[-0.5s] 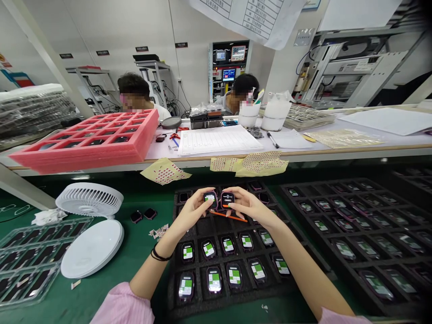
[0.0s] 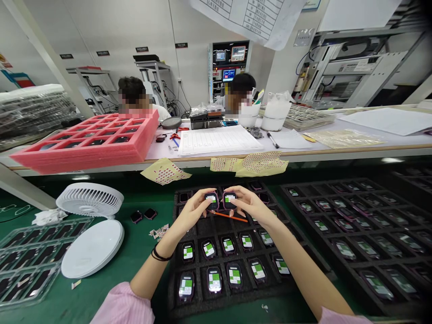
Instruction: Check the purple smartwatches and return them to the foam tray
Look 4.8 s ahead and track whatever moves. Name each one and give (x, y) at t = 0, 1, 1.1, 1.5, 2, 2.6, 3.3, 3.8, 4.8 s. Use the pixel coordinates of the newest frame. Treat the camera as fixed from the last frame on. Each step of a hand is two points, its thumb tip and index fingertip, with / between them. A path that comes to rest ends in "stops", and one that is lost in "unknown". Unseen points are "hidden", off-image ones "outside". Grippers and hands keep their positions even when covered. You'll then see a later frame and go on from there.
right hand: (230, 199)/(225, 193) (229, 195)/(227, 198) (229, 196)/(226, 197) (228, 209)/(225, 195) (229, 200)/(226, 193) (229, 197)/(228, 196) (231, 193)/(226, 194) (228, 205)/(224, 193) (229, 198)/(223, 192)

